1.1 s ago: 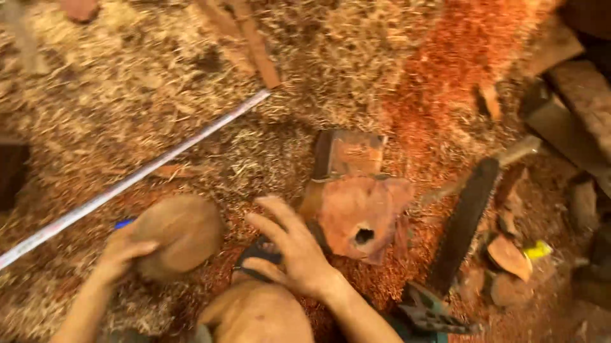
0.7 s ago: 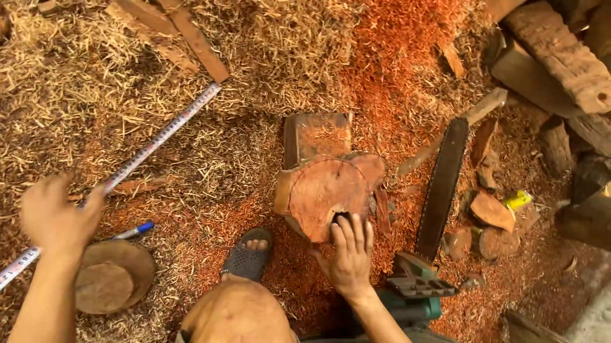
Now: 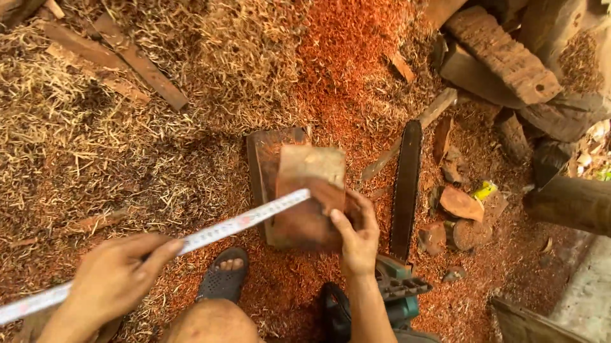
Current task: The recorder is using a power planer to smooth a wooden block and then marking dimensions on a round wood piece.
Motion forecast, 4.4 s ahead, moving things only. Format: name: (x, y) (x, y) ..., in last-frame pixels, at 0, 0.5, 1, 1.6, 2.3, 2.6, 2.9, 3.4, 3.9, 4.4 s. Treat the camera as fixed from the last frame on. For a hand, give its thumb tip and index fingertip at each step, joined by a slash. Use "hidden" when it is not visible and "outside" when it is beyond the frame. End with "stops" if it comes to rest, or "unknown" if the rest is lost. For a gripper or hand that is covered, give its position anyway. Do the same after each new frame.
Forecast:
reddish wooden block with a hole: (309, 198) (339, 198) (323, 197) (322, 196) (295, 202) (266, 215) (250, 231) (286, 198) (316, 197) (307, 192)
white measuring tape: (177, 248) (231, 215) (213, 224) (188, 234) (111, 187) stops
left hand: (177, 243)/(173, 242) (269, 209)/(250, 213) (254, 213)/(238, 210) (244, 214)/(229, 212) (157, 157)/(135, 137) (208, 179)/(218, 184) (205, 186)/(213, 194) (251, 156)/(250, 154) (308, 175)/(305, 169) (293, 162)/(292, 159)
right hand: (337, 213)/(351, 191) (371, 222)/(375, 189) (353, 221)/(359, 187) (350, 219)/(359, 195) (309, 239)/(316, 219) (251, 279)/(250, 264) (313, 232)/(329, 212) (347, 226)/(336, 201) (349, 198)/(339, 188) (339, 201)/(335, 185)

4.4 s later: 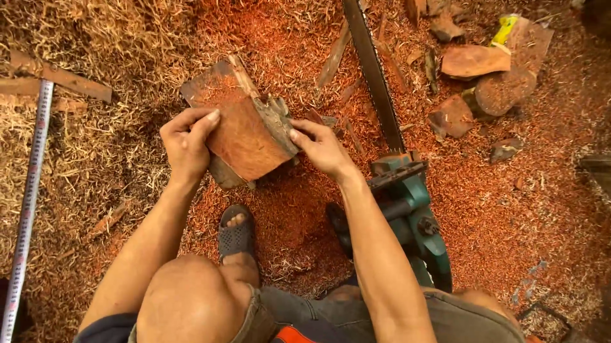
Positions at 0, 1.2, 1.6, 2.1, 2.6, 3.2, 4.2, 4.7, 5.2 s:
reddish wooden block with a hole: (250, 139) (244, 155) (240, 146) (250, 140) (255, 142) (249, 136) (218, 137) (236, 142) (233, 140)
left hand: (215, 114)/(219, 112) (189, 121)/(207, 128) (266, 143)/(235, 83) (220, 101)/(207, 72) (242, 194)/(195, 120) (241, 179)/(223, 105) (219, 177)/(163, 119) (228, 188)/(180, 126) (221, 194)/(180, 123)
right hand: (292, 134)/(290, 121) (260, 169)/(284, 133) (295, 173)/(289, 143) (312, 138)/(308, 127) (302, 130)/(306, 127) (321, 114)/(312, 111) (322, 113)/(314, 103) (323, 108)/(317, 98) (325, 104)/(319, 94)

